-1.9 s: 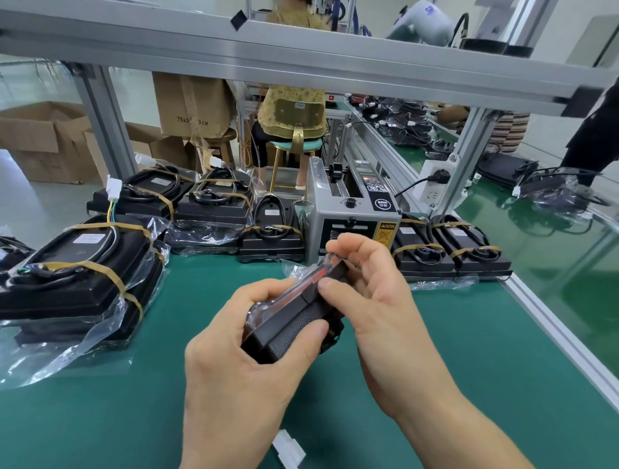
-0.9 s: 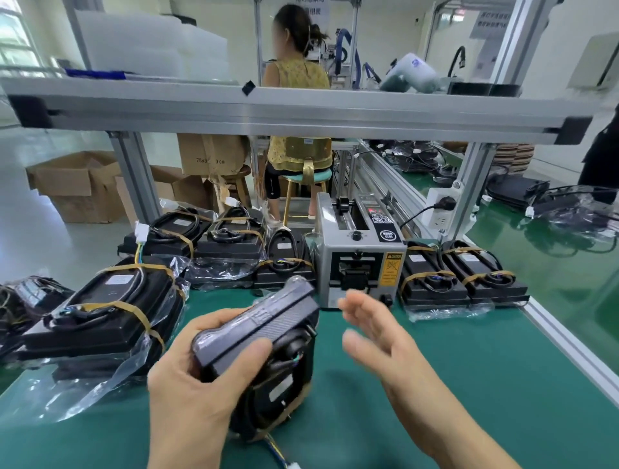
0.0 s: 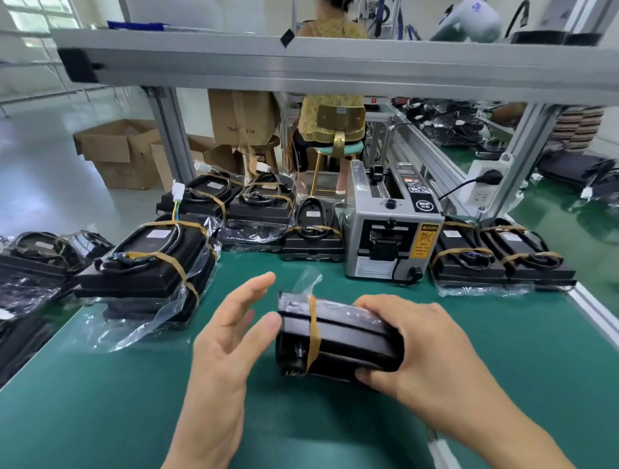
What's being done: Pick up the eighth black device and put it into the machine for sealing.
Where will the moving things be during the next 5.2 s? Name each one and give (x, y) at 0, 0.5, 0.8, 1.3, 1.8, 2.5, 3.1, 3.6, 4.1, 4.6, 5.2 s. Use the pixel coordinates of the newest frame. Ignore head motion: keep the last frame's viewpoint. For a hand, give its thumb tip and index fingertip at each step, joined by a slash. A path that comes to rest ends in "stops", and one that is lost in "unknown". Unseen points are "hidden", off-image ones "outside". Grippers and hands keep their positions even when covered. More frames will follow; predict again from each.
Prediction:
black plastic-wrapped device with rubber bands: (337, 338) (319, 332) (334, 328) (330, 325) (320, 332) (323, 331) (306, 326) (328, 318) (331, 318) (316, 319) (325, 315)
left hand: (288, 330)/(277, 281) (314, 379)/(285, 307) (337, 374)/(306, 317) (338, 370)/(303, 311) (327, 364)/(297, 310) (325, 361)/(296, 306) (286, 346)/(279, 292) (321, 318)/(319, 293) (323, 317)/(317, 290) (318, 339)/(309, 285) (331, 340)/(322, 288)
right hand: (354, 378)/(346, 318) (360, 344)/(328, 284) (393, 255)/(391, 256) (356, 247)/(357, 262) (290, 331)/(295, 333) (293, 322)/(296, 320) (374, 300)/(358, 291) (401, 256)/(392, 263) (394, 237)/(394, 253) (333, 290)/(337, 298) (351, 287)/(339, 282)

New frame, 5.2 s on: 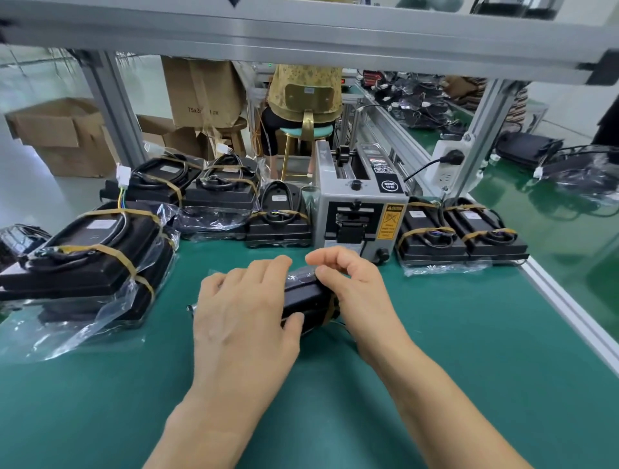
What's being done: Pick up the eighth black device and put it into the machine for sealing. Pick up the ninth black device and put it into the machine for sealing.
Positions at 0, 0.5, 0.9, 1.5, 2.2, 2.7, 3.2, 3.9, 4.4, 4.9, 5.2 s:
black plastic-wrapped device with rubber bands: (288, 302) (288, 296) (271, 293) (302, 317) (195, 289) (161, 129) (184, 148) (190, 157) (193, 150) stops
left hand: (296, 327)/(284, 274) (327, 305)/(306, 252) (259, 318)/(244, 252) (277, 340)/(272, 270) (157, 286)/(167, 286) (140, 122)/(145, 135) (158, 140)/(163, 144) (160, 131)/(152, 154) (171, 100)/(177, 124) (293, 287)/(297, 291) (309, 294)/(308, 290)
right hand: (316, 271)/(302, 266) (348, 283)/(346, 266) (365, 309)/(367, 227) (320, 338)/(311, 291) (226, 323)/(231, 278) (247, 328)/(256, 292) (235, 332)/(245, 290) (245, 329)/(254, 289) (248, 330)/(254, 293) (398, 285)/(402, 272) (447, 260)/(468, 263)

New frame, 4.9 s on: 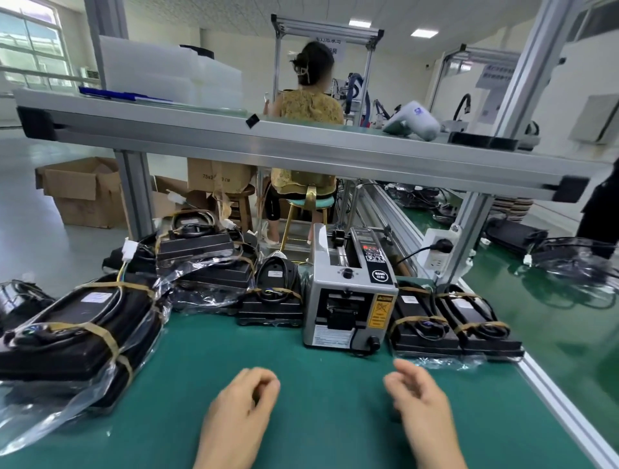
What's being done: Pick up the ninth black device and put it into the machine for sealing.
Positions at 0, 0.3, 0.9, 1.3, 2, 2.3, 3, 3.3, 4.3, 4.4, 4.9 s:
black plastic-wrapped device with rubber bands: (422, 323) (422, 323) (422, 323) (416, 323) (411, 321) (415, 327) (414, 426) (333, 417) (286, 410) (292, 411) (293, 429)
left hand: (278, 378)/(282, 385) (294, 389)/(294, 383) (293, 390)/(294, 387) (291, 398)/(291, 396) (289, 401)/(291, 392) (286, 402)/(290, 392) (340, 430)/(321, 385) (325, 436)/(302, 358) (295, 459)/(282, 347) (299, 455)/(284, 337) (271, 371)/(274, 355)
right hand: (388, 381)/(393, 366) (440, 355)/(462, 357) (432, 311)/(467, 359) (414, 309)/(449, 354) (411, 308)/(423, 326) (416, 318)/(431, 333) outside outside/(365, 438) (291, 450)/(296, 348) (292, 447)/(299, 351) (295, 454)/(300, 359)

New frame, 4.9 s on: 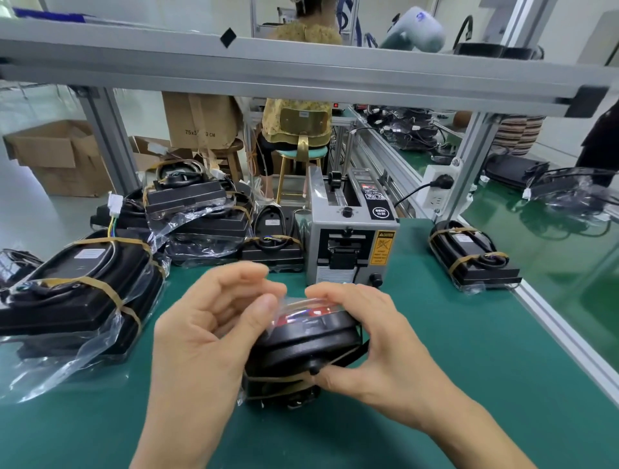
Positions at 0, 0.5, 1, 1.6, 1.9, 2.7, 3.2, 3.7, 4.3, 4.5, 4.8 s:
black plastic-wrapped device with rubber bands: (305, 348) (295, 342) (259, 333) (258, 337) (255, 341) (254, 346) (229, 353) (283, 349) (268, 344) (265, 344) (286, 344)
left hand: (276, 303)/(279, 285) (314, 375)/(314, 294) (275, 334)/(271, 292) (272, 346)/(272, 293) (273, 346)/(272, 294) (276, 349)/(275, 296) (229, 375)/(207, 289) (241, 368)/(223, 296) (253, 346)/(255, 306) (256, 355)/(254, 307) (263, 361)/(257, 318)
right hand: (307, 376)/(305, 290) (294, 368)/(294, 298) (358, 252)/(353, 260) (310, 279)/(315, 299) (272, 323)/(281, 330) (272, 322)/(285, 320) (306, 367)/(327, 287) (305, 379)/(310, 304) (286, 366)/(277, 300) (287, 359)/(274, 300) (353, 256)/(347, 263)

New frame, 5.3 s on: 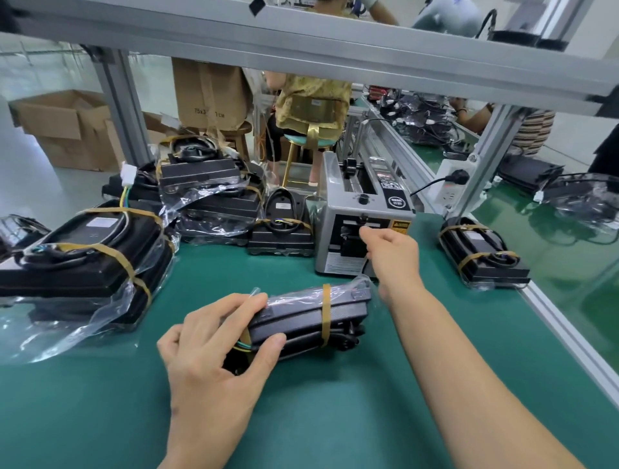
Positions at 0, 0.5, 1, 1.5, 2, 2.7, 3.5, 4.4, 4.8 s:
black plastic-wrapped device with rubber bands: (300, 321) (286, 330) (282, 324) (288, 325) (294, 323) (294, 324) (295, 337) (280, 337) (286, 341)
left hand: (281, 336)/(270, 296) (279, 335)/(270, 296) (279, 338)/(262, 298) (276, 336)/(261, 302) (281, 343)/(262, 301) (345, 338)/(358, 282) (330, 344)/(328, 298) stops
right hand: (362, 225)/(357, 232) (265, 310)/(266, 319) (278, 308)/(270, 306) (267, 310)/(271, 312) (365, 296)/(364, 274) (355, 284)/(348, 287) (348, 255)/(346, 264) (363, 243)/(361, 253) (331, 301)/(338, 308)

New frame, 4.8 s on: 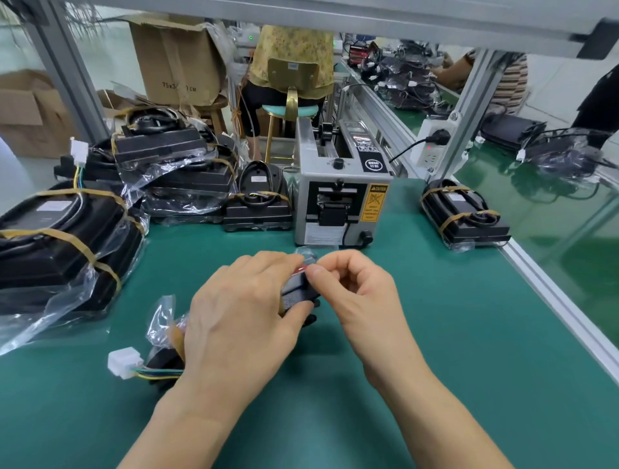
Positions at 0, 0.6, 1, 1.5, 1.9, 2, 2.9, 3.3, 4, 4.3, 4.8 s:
black plastic-wrapped device with rubber bands: (261, 314) (262, 316) (260, 312) (294, 300) (282, 309) (280, 308) (257, 309) (230, 266) (264, 274) (263, 272) (254, 281)
left hand: (306, 316)/(300, 269) (308, 308)/(303, 266) (312, 331)/(308, 272) (296, 337)/(280, 238) (236, 327)/(234, 244) (230, 326)/(230, 245) (260, 353)/(262, 255) (279, 330)/(242, 236) (288, 319)/(275, 241) (293, 314)/(277, 245) (285, 321)/(264, 241)
right hand: (305, 270)/(312, 276) (310, 267)/(316, 269) (327, 290)/(320, 280) (287, 325)/(298, 226) (310, 338)/(296, 231) (305, 332)/(291, 231) (293, 327)/(279, 250) (323, 232)/(322, 214) (339, 199)/(349, 205) (320, 202)/(316, 212) (265, 258)/(273, 270)

